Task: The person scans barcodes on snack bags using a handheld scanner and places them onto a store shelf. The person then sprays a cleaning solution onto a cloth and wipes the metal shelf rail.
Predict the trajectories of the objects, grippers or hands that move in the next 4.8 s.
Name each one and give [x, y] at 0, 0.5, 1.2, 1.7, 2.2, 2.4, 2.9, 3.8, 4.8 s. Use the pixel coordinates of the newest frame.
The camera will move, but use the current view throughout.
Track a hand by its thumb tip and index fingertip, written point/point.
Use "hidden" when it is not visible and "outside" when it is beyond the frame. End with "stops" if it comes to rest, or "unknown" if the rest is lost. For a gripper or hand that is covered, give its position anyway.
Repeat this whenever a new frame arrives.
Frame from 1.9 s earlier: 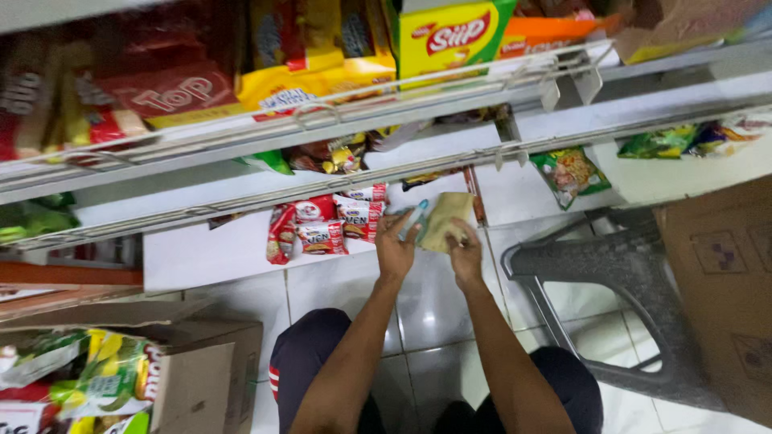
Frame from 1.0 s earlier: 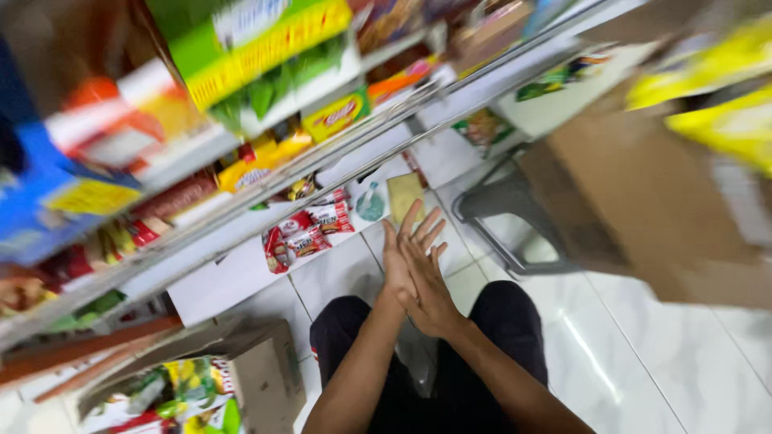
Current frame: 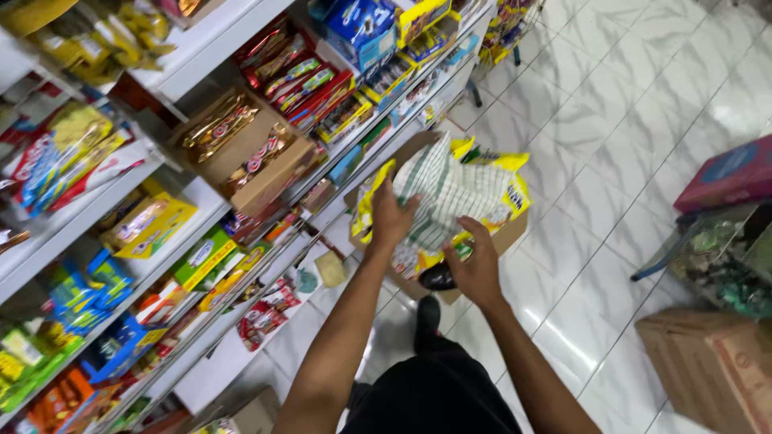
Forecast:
green and white checkered cloth: [449, 193] [425, 240] [378, 224] [337, 227] [394, 246] [424, 258] [410, 254] [490, 253] [523, 250]
left hand: [421, 194]/[390, 170] [409, 196]/[413, 194] [338, 180]/[339, 191] [338, 195]/[340, 195] [350, 184]/[357, 187] [389, 215]/[395, 215] [367, 193]/[366, 201] [421, 197]/[414, 203] [493, 277]/[478, 251]
right hand: [445, 246]/[459, 223] [424, 232]/[426, 221] [402, 248]/[425, 245] [343, 254]/[347, 230] [423, 267]/[437, 273] [443, 257]/[453, 249] [424, 265]/[431, 257] [517, 252]/[514, 247] [534, 242]/[534, 235]

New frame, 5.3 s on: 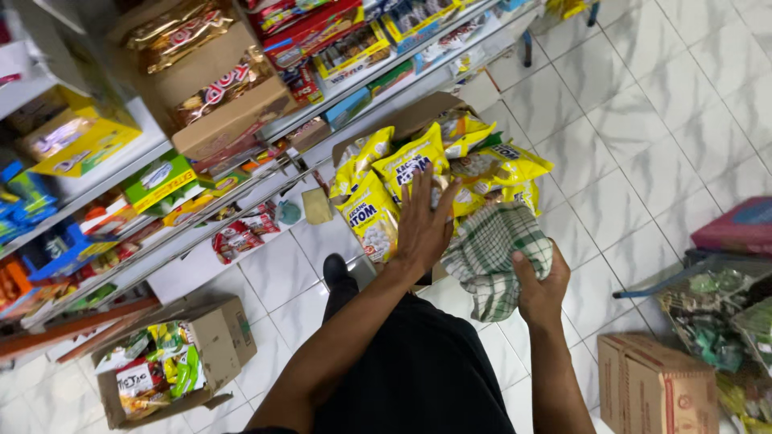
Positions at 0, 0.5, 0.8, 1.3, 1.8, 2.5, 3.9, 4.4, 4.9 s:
green and white checkered cloth: [497, 256] [474, 188] [283, 186] [271, 187] [254, 307] [446, 177] [437, 187] stops
black handheld barcode scanner: [403, 266] [403, 266] [403, 266] [403, 266] [403, 266] [403, 266] [399, 282] [399, 307] [284, 267]
yellow Kacang Atom snack bag: [413, 169] [366, 190] [245, 240] [143, 265] [202, 267] [306, 233] [357, 236] [320, 226] [196, 258]
left hand: [451, 222]/[457, 179] [366, 229]/[329, 183] [235, 236]/[258, 204] [64, 301]/[113, 250] [156, 297]/[186, 271] [272, 260]/[284, 238] [354, 259]/[354, 241] [320, 257]/[320, 235] [217, 306]/[173, 270]
right hand: [518, 253]/[521, 249] [463, 217]/[495, 180] [266, 261]/[253, 219] [201, 292]/[208, 253] [219, 303]/[207, 280] [387, 249]/[394, 227] [403, 294]/[405, 265] [400, 346]/[404, 262] [276, 281]/[261, 271]

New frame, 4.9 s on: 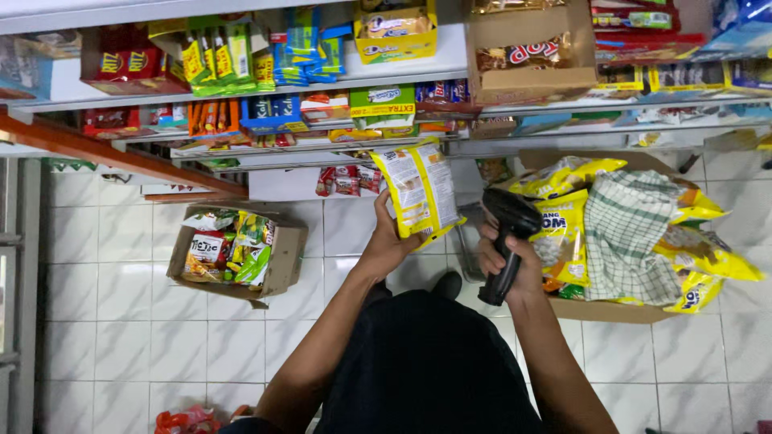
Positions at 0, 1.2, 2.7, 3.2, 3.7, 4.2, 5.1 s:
black handheld barcode scanner: [509, 229] [365, 217] [293, 247] [275, 255] [331, 197] [368, 166] [561, 13]
yellow Kacang Atom snack bag: [417, 190] [276, 203] [256, 207] [250, 210] [257, 199] [275, 166] outside
left hand: [423, 236]/[400, 190] [280, 185]/[284, 180] [248, 190]/[263, 193] [245, 194]/[259, 199] [278, 244]/[280, 231] [264, 179]/[276, 164] [321, 11]/outside
right hand: [515, 236]/[494, 223] [344, 239]/[361, 222] [297, 268]/[294, 250] [279, 279]/[277, 260] [305, 203]/[317, 189] [321, 197]/[338, 156] [453, 41]/outside

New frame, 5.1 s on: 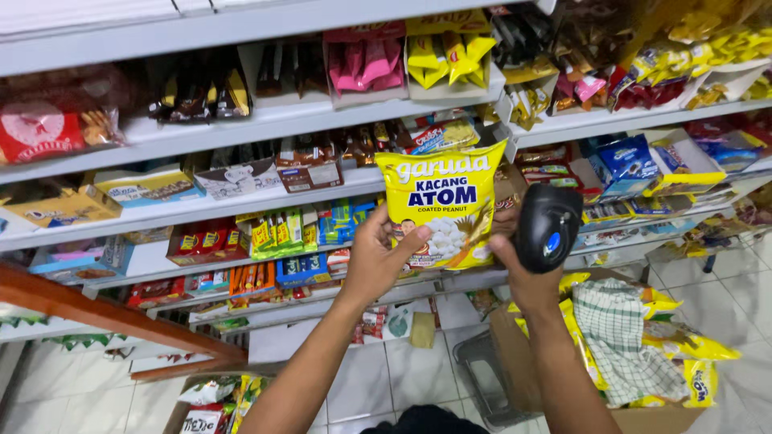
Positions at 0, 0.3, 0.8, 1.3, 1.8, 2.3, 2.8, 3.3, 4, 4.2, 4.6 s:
black handheld barcode scanner: [546, 227] [636, 177] outside outside outside outside outside outside outside outside outside
yellow Kacang Atom snack bag: [443, 207] [518, 114] outside outside outside outside outside outside outside outside hidden
left hand: [425, 233]/[422, 207] [506, 184]/[495, 109] outside outside outside outside outside outside outside outside [698, 208]/[719, 172]
right hand: [491, 240]/[507, 218] [558, 179]/[601, 161] outside outside outside outside outside outside outside outside [731, 212]/[749, 177]

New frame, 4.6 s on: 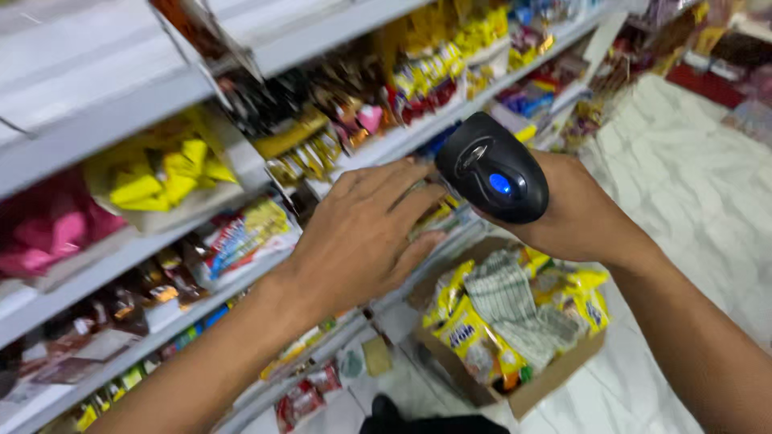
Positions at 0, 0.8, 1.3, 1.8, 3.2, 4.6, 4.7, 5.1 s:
green and white checkered cloth: [513, 307] [512, 291] [465, 326] [470, 368] [464, 381] [462, 384] [464, 403] [422, 376]
black handheld barcode scanner: [492, 169] [552, 357] [542, 318] [486, 298] [492, 300] stops
left hand: [440, 240]/[441, 193] [484, 291]/[476, 275] [411, 314]/[422, 302] [426, 344]/[446, 342] [434, 356]/[445, 353] [447, 353]/[446, 357] [443, 355]/[446, 362] [375, 347]/[385, 333]
right hand: [479, 213]/[477, 174] [534, 363]/[539, 358] [535, 336]/[541, 323] [491, 322]/[505, 294] [459, 393]/[459, 377] [478, 372]/[475, 326] [462, 379]/[464, 331] [458, 401]/[443, 369]

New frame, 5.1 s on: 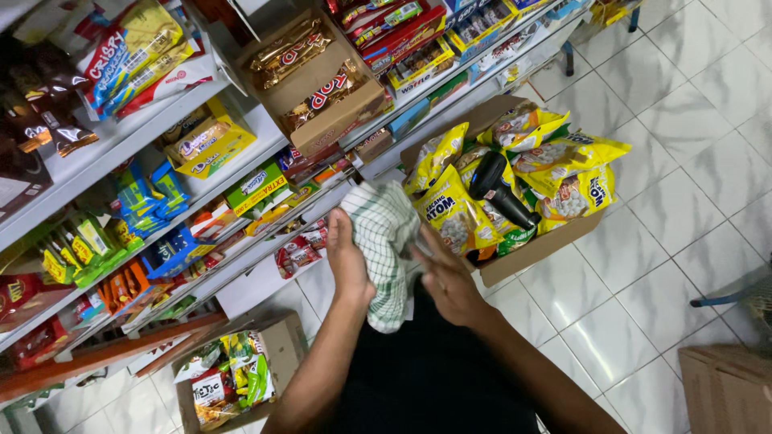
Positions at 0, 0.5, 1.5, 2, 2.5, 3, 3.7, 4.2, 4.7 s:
green and white checkered cloth: [384, 247] [346, 253] [330, 279] [377, 296] [377, 261] [408, 248] [381, 232] [280, 230] [271, 304]
black handheld barcode scanner: [498, 187] [498, 187] [498, 187] [498, 187] [492, 187] [497, 190] [442, 226] [387, 217] [355, 222]
yellow Kacang Atom snack bag: [452, 215] [452, 215] [452, 215] [452, 215] [452, 215] [452, 215] [409, 219] [342, 219] [312, 250]
left hand: [337, 210]/[354, 198] [325, 260]/[293, 213] [301, 302]/[297, 273] [351, 288]/[349, 268] [370, 253]/[377, 238] [400, 243]/[397, 225] [390, 231]/[375, 199] [324, 260]/[300, 226] [250, 279]/[272, 260]
right hand: [422, 277]/[413, 244] [410, 237]/[411, 232] [362, 286]/[361, 268] [417, 262]/[426, 257] [492, 211]/[511, 189] [491, 211]/[511, 188] [417, 248]/[438, 225] [343, 248]/[355, 225] [303, 261]/[309, 237]

